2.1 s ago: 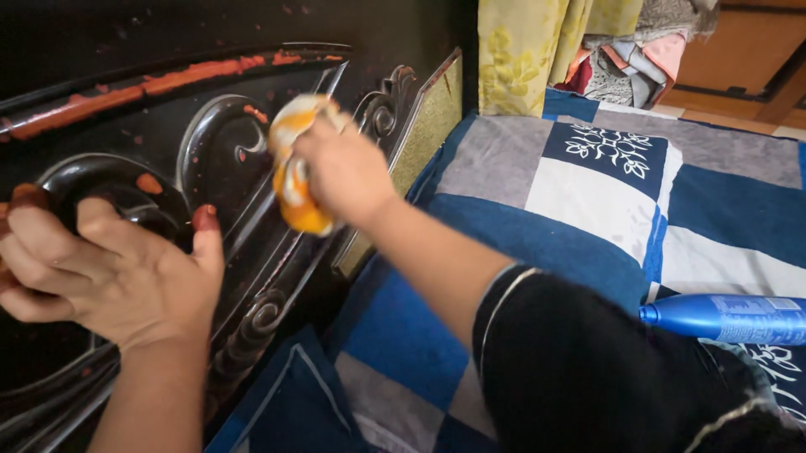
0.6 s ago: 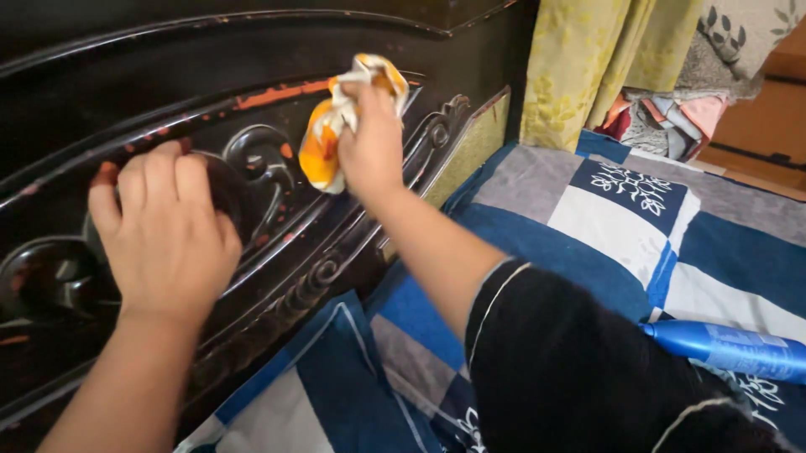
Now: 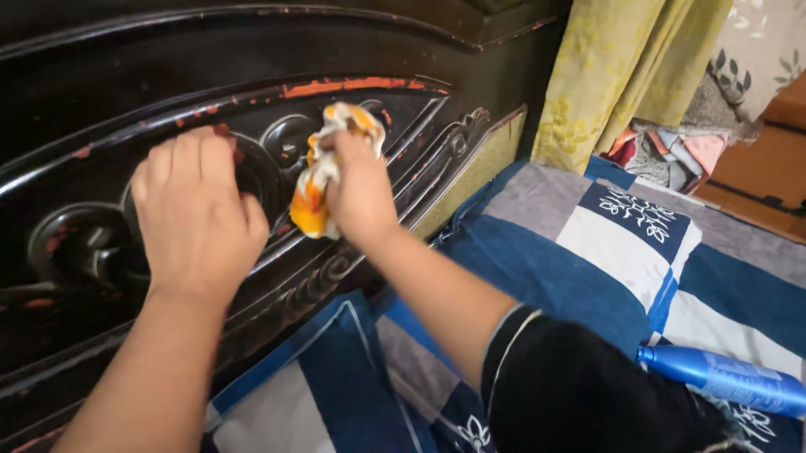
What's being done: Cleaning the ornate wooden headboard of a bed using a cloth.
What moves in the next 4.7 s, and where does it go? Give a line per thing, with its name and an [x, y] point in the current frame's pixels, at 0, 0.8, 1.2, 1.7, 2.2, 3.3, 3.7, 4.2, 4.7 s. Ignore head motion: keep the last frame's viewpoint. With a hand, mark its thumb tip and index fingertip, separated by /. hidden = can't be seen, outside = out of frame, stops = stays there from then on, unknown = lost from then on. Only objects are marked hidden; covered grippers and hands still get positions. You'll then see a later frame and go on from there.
white and orange cloth: [327, 169] [254, 141] [193, 182] [93, 227] outside outside outside [88, 342] [246, 276]
left hand: [241, 189]/[227, 155] [164, 230]/[160, 183] [106, 303]/[103, 265] [25, 323]/outside outside outside outside [3, 404]/outside [221, 318]/[176, 289]
right hand: [342, 177]/[326, 140] [233, 179]/[217, 126] [200, 227]/[149, 187] [114, 268]/[47, 223] outside outside outside [44, 384]/[15, 353] [218, 304]/[197, 280]

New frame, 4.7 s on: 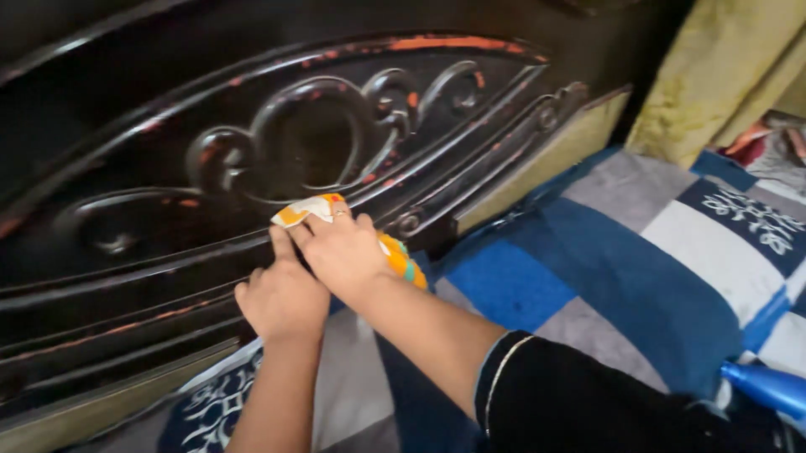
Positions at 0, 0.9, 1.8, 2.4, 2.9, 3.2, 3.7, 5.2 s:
white and orange cloth: [338, 226] [336, 176] [356, 184] [412, 136] [437, 142] [414, 163] [440, 118] [450, 177]
left hand: [311, 263]/[277, 228] [290, 199]/[265, 154] [283, 208]/[271, 146] [332, 217]/[316, 144] [364, 219]/[361, 153] [379, 214]/[376, 148] [388, 217]/[385, 149] [417, 227]/[413, 169]
right hand: [310, 249]/[295, 223] [333, 217]/[328, 184] [354, 214]/[340, 202] [405, 169]/[401, 136] [422, 173]/[415, 149] [414, 198]/[402, 167] [440, 132]/[444, 81] [456, 180]/[459, 146]

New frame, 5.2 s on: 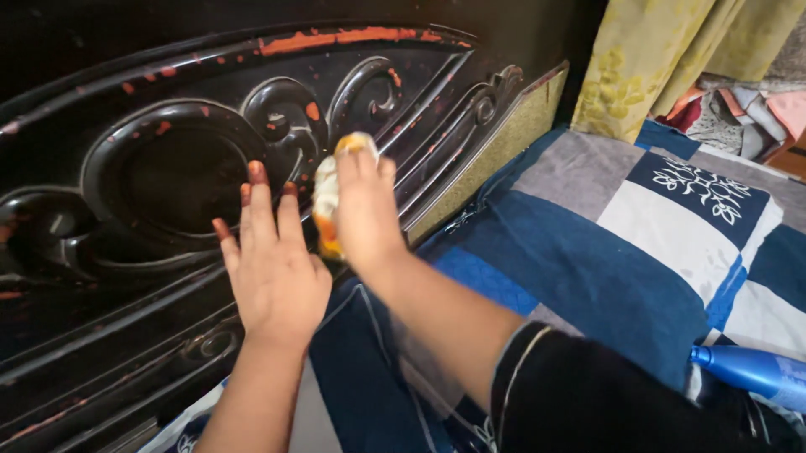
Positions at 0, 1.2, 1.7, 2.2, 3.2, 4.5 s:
white and orange cloth: [336, 191] [260, 237] [244, 250] [139, 289] [106, 324] outside
left hand: [302, 252]/[285, 189] [250, 281]/[204, 227] [164, 319]/[95, 258] [50, 366]/outside outside outside
right hand: [345, 194]/[340, 156] [267, 250]/[247, 212] [262, 256]/[226, 222] [172, 305]/[100, 277] [127, 356]/[40, 358] outside

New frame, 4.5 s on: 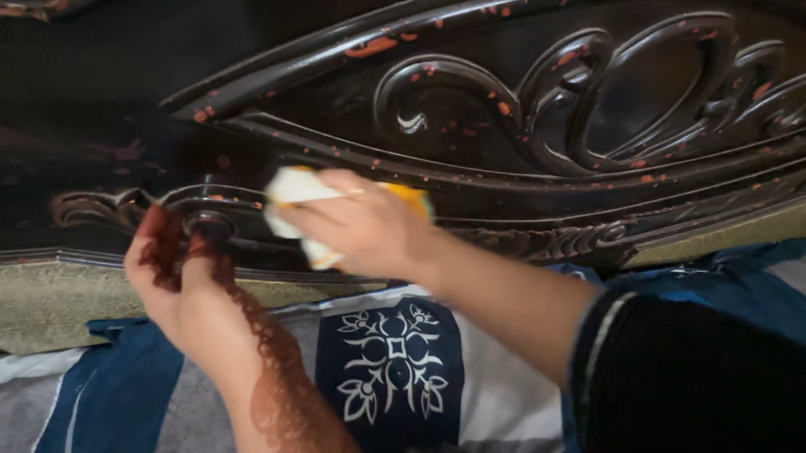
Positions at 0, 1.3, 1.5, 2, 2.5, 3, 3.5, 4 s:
white and orange cloth: [321, 209] [258, 258] [300, 260] [260, 238] [366, 262] [260, 241] [354, 265] [483, 277]
left hand: [204, 240]/[159, 209] [170, 290]/[129, 267] [176, 299]/[137, 271] [214, 276]/[181, 245] [212, 285]/[177, 261] [230, 271]/[198, 251] [304, 275]/[287, 269] [420, 252]/[400, 254]
right hand: [327, 245]/[278, 208] [229, 310]/[186, 293] [292, 299]/[264, 286] [268, 268]/[237, 256] [367, 268]/[346, 263] [283, 266]/[248, 258] [363, 304]/[329, 285] [490, 299]/[470, 293]

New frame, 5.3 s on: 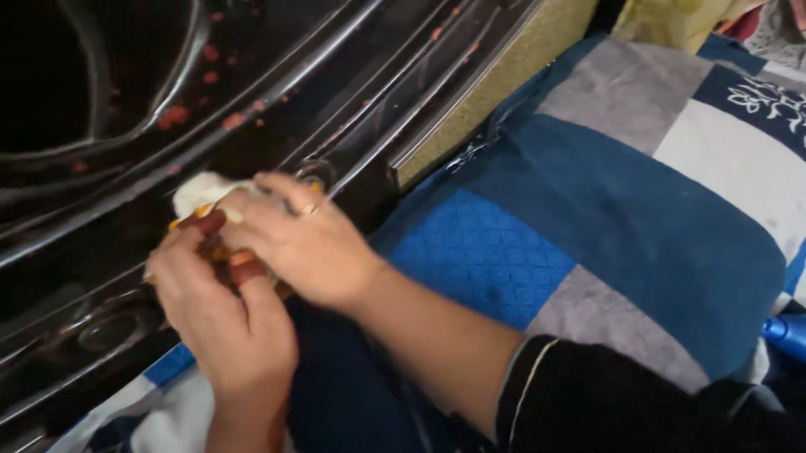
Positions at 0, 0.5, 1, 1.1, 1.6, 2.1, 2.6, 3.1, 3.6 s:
white and orange cloth: [217, 211] [240, 200] [417, 59] [406, 63] [253, 210] [155, 253] [187, 206] [350, 28] outside
left hand: [240, 249]/[204, 216] [282, 241]/[224, 205] [422, 120]/[398, 67] [413, 126]/[392, 74] [258, 252]/[231, 239] [152, 296]/[120, 287] [215, 270]/[162, 237] [376, 125]/[330, 61] [497, 31]/outside
right hand: [255, 241]/[233, 215] [268, 229]/[239, 195] [408, 77]/[411, 64] [402, 77]/[406, 64] [247, 231]/[248, 224] [143, 277]/[144, 269] [178, 229]/[174, 220] [340, 50]/[338, 33] outside

